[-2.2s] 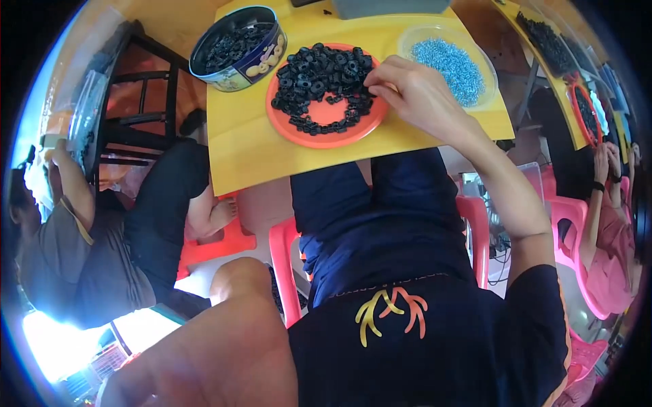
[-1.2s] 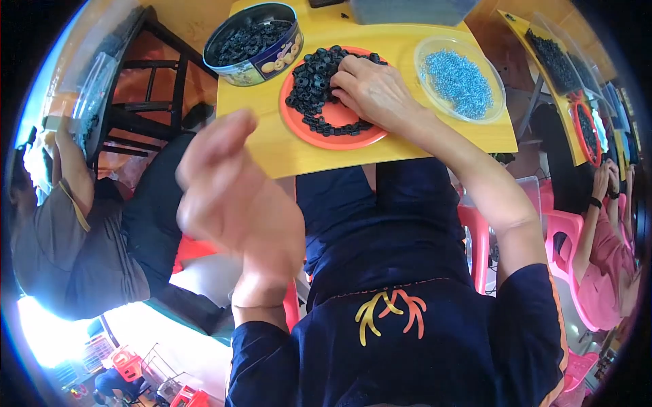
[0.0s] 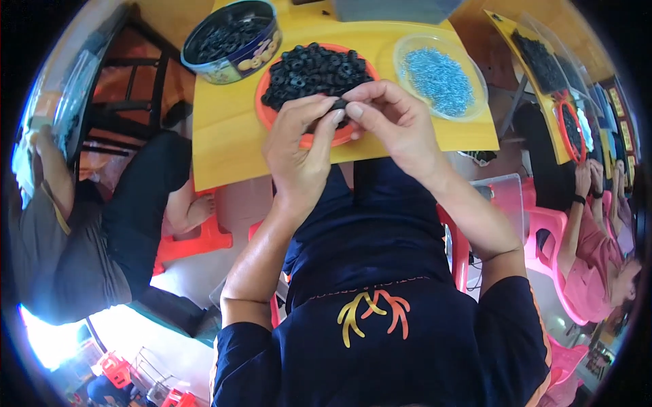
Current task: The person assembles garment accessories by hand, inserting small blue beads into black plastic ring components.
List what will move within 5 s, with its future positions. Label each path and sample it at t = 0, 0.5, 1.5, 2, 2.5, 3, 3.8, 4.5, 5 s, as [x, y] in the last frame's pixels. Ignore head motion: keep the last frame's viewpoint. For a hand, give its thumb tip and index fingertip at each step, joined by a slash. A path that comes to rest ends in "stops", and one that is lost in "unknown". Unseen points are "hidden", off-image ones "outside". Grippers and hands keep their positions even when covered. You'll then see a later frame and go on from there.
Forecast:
black plastic ring housing: [339, 104] [344, 131] [365, 139] [361, 139] [364, 139] [366, 139] [375, 132] [377, 128] [375, 127]
left hand: [335, 115]/[329, 102] [342, 138]/[341, 123] [362, 146]/[362, 131] [360, 145]/[359, 132] [362, 146]/[360, 133] [364, 145]/[364, 132] [375, 138]/[373, 127] [375, 133]/[374, 123] [374, 132]/[373, 122]
right hand: [355, 107]/[346, 97] [401, 90]/[398, 83] [423, 92]/[421, 87] [423, 87]/[421, 85] [408, 86]/[412, 84] [417, 85]/[415, 79] [423, 63]/[413, 55] [422, 69]/[414, 56] [415, 81]/[411, 77]

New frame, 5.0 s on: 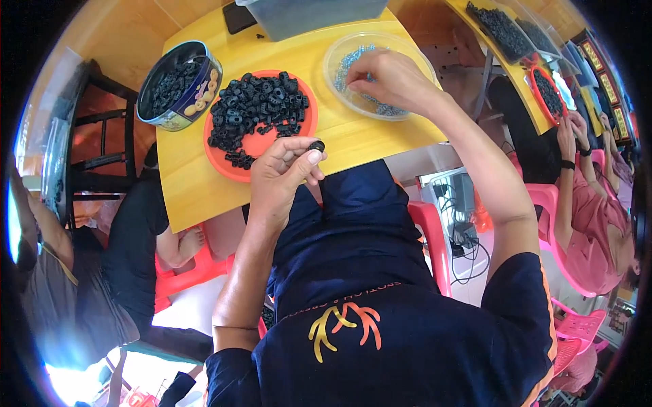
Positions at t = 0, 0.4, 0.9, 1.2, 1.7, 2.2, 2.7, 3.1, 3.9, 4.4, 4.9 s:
black plastic ring housing: [317, 147] [318, 146] [317, 140] [303, 146] [266, 180] [255, 177] [254, 178] [249, 167] [263, 159] [269, 168] [280, 175]
small black plastic plunger: hidden hidden hidden hidden hidden hidden hidden [246, 154] [268, 154] [274, 168] [288, 174]
left hand: [315, 153]/[315, 142] [317, 153]/[317, 142] [312, 148]/[315, 135] [302, 155]/[301, 143] [264, 188]/[266, 177] [252, 185]/[255, 174] [252, 186]/[254, 176] [247, 175]/[248, 163] [262, 167]/[260, 154] [269, 177]/[267, 163] [283, 183]/[281, 172]
right hand: [359, 86]/[354, 82] [349, 90]/[350, 86] [327, 124]/[316, 115] [316, 148]/[307, 133] [286, 135]/[282, 128] [269, 138]/[271, 128] [266, 142]/[266, 134] [249, 156]/[245, 147] [278, 161]/[270, 145] [288, 168]/[278, 159] [294, 175]/[290, 170]

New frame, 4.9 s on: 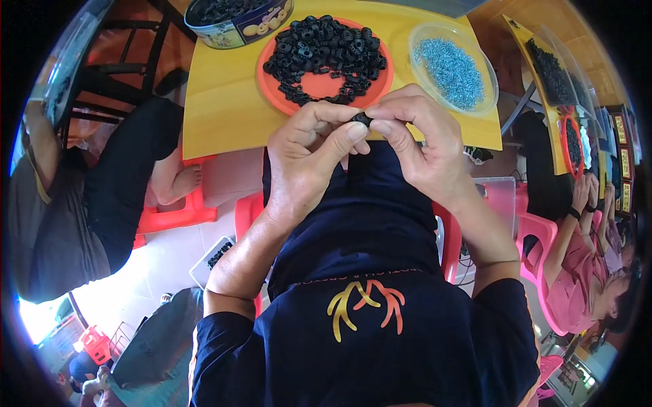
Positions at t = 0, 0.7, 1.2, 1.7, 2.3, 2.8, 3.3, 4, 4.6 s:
black plastic ring housing: [360, 119] [370, 130] [371, 129] [379, 125] [385, 139] [374, 123] [363, 107] [350, 86] hidden
small black plastic plunger: [369, 120] hidden hidden [389, 124] [395, 138] [385, 120] [373, 103] hidden hidden
left hand: [358, 128]/[358, 117] [363, 140]/[363, 126] [365, 138]/[369, 127] [369, 133]/[372, 122] [380, 144]/[382, 133] [371, 135]/[372, 128] [357, 113]/[360, 96] [347, 96]/[346, 78] outside
right hand: [376, 123]/[378, 116] [385, 130]/[387, 124] [384, 131]/[385, 130] [392, 132]/[399, 116] [395, 148]/[404, 145] [380, 132]/[389, 139] [404, 96]/[389, 109] [405, 91]/[391, 110] [466, 65]/[463, 68]

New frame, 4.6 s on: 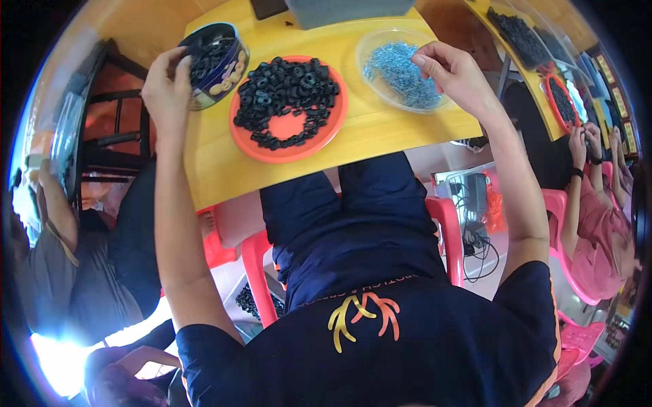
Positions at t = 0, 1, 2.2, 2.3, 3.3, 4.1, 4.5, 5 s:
black plastic ring housing: hidden hidden [305, 110] [322, 114] [353, 92] [360, 125] [360, 130] [333, 114]
small blue metal spring: hidden hidden hidden hidden [364, 81] [365, 109] [371, 114] [351, 102]
left hand: [189, 59]/[183, 51] [289, 95]/[291, 82] [303, 113]/[303, 101] [321, 120]/[320, 108] [352, 99]/[349, 89] [351, 127]/[361, 114] [351, 130]/[364, 118] [333, 122]/[332, 108]
right hand: [416, 63]/[416, 67] [387, 90]/[385, 89] [395, 93]/[387, 86] [390, 97]/[379, 89] [371, 90]/[366, 75] [371, 119]/[369, 105] [371, 125]/[373, 117] [355, 109]/[354, 104]

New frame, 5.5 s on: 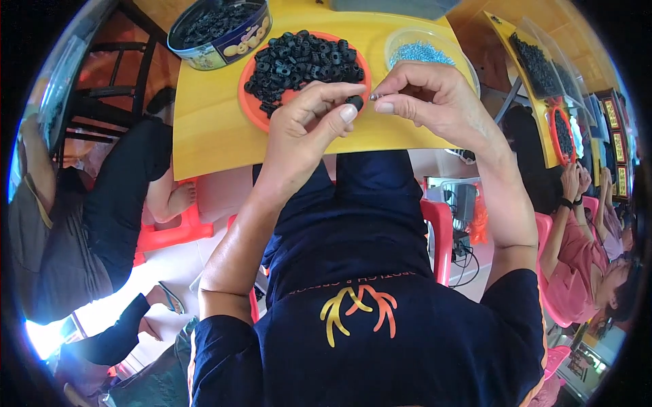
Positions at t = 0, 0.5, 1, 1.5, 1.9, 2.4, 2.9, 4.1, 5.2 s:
black plastic ring housing: [354, 103] [344, 106] [372, 149] [298, 158] [293, 156] [293, 155] [286, 129] [339, 86] [355, 126]
small blue metal spring: [374, 97] [355, 107] [326, 133] [300, 157] [295, 155] [295, 154] [288, 126] hidden hidden
small black plastic plunger: hidden hidden hidden hidden hidden hidden [312, 75] [350, 81] [363, 126]
left hand: [352, 112]/[356, 95] [331, 106]/[336, 93] [358, 146]/[371, 131] [284, 160]/[299, 144] [279, 161]/[290, 146] [280, 159]/[295, 140] [275, 137]/[285, 116] [339, 94]/[335, 76] [354, 131]/[350, 122]
right hand: [381, 110]/[379, 106] [362, 117]/[367, 116] [377, 158]/[393, 145] [340, 85]/[338, 79] [324, 89]/[321, 85] [320, 97]/[309, 91] [316, 76]/[314, 78] [363, 92]/[362, 71] [372, 120]/[373, 109]

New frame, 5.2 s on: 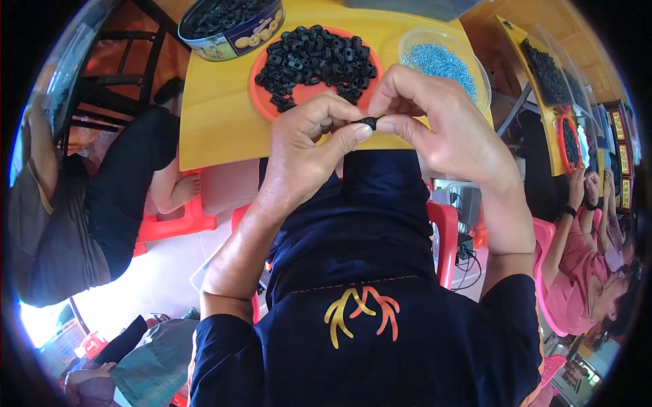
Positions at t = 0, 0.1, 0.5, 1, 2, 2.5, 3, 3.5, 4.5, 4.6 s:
black plastic ring housing: [367, 123] [366, 128] [360, 110] [366, 127] [368, 112] [370, 119] [372, 131] [366, 114] hidden hidden
small black plastic plunger: [375, 123] [374, 128] [376, 127] [379, 126] [381, 110] [387, 118] [385, 131] hidden hidden hidden
left hand: [365, 127]/[362, 118] [365, 131]/[361, 122] [358, 117]/[357, 102] [359, 131]/[365, 121] [360, 121]/[361, 102] [364, 125]/[364, 107] [365, 139]/[373, 121] [361, 125]/[366, 108] [347, 92]/[345, 79] [296, 43]/[291, 32]
right hand: [385, 118]/[386, 106] [380, 122]/[378, 106] [378, 109]/[376, 101] [375, 139]/[400, 129] [376, 119]/[384, 114] [375, 126]/[388, 113] [376, 146]/[394, 139] [375, 123]/[389, 130] [388, 109]/[393, 104] [398, 96]/[402, 90]

